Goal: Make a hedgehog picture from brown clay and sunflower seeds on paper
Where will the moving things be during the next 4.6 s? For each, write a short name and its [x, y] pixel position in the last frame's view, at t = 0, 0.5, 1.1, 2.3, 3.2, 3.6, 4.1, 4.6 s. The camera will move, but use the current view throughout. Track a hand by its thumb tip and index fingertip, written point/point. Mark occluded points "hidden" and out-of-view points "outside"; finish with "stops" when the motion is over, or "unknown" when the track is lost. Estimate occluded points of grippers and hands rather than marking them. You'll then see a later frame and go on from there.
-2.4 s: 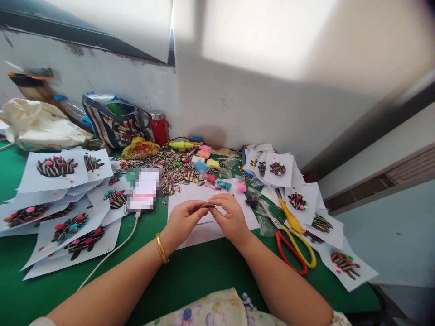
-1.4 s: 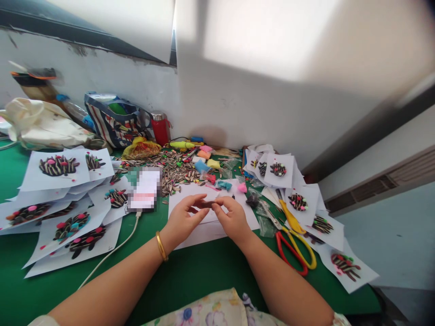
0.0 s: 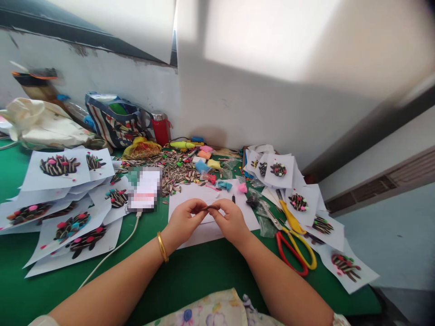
right hand: [210, 209]/[208, 210] [211, 208]/[208, 210] [213, 207]/[208, 203] [208, 212]/[206, 199] [211, 207]/[208, 204] [216, 202]/[210, 200] [211, 207]/[209, 201] [210, 208]/[208, 209]

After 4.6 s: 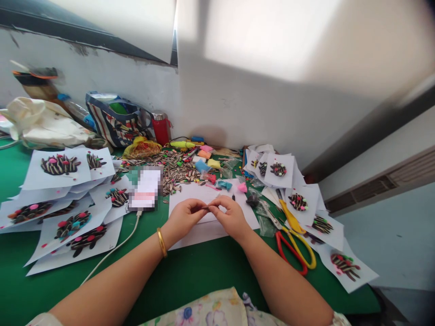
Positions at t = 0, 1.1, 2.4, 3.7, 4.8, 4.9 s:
right hand: [210, 207]/[209, 208] [205, 214]/[206, 196] [206, 213]/[207, 194] [210, 207]/[209, 209] [212, 204]/[209, 204] [212, 204]/[209, 203]

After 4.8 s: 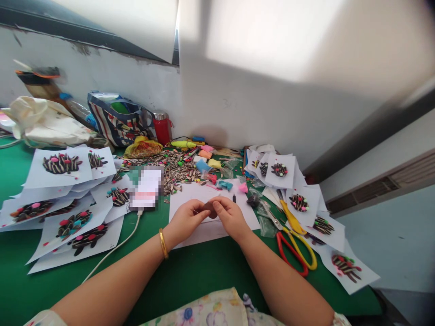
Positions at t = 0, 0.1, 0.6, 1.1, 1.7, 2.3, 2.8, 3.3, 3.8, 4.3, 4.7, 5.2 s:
left hand: [211, 212]/[209, 214] [210, 210]/[209, 213] [211, 210]/[207, 211] [211, 210]/[209, 213] [212, 210]/[209, 205] [207, 208]/[205, 208] [206, 205]/[206, 206] [209, 208]/[205, 201] [211, 213]/[208, 208] stops
right hand: [213, 204]/[210, 204] [212, 204]/[209, 202] [213, 204]/[211, 199] [212, 204]/[212, 205] [212, 204]/[213, 204] [206, 212]/[208, 212] [206, 212]/[206, 212] [210, 207]/[208, 208] [210, 206]/[209, 208] [209, 207]/[205, 209] [206, 213]/[204, 212] [207, 209]/[206, 206]

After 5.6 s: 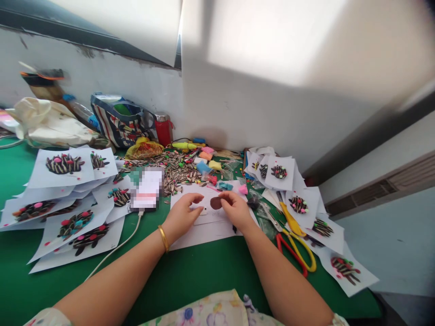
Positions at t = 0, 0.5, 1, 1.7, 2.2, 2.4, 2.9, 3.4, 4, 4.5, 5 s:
left hand: [203, 207]/[203, 198] [202, 218]/[209, 201] [203, 218]/[211, 206] [204, 216]/[215, 210] stops
right hand: [222, 200]/[219, 196] [217, 206]/[216, 204] [220, 204]/[216, 204] [231, 199]/[224, 199] [229, 214]/[224, 209] [228, 217]/[223, 206] [228, 215]/[224, 203] [226, 212]/[221, 202] [222, 211]/[215, 202] stops

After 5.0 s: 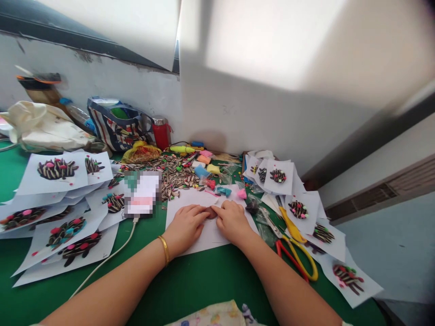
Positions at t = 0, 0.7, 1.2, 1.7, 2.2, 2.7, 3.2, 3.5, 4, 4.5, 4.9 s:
right hand: [219, 216]/[212, 208] [218, 215]/[210, 207] [222, 214]/[212, 205] [226, 226]/[219, 215] [225, 226]/[219, 213] [225, 227]/[218, 215] [222, 227]/[215, 212] [223, 229]/[216, 215] stops

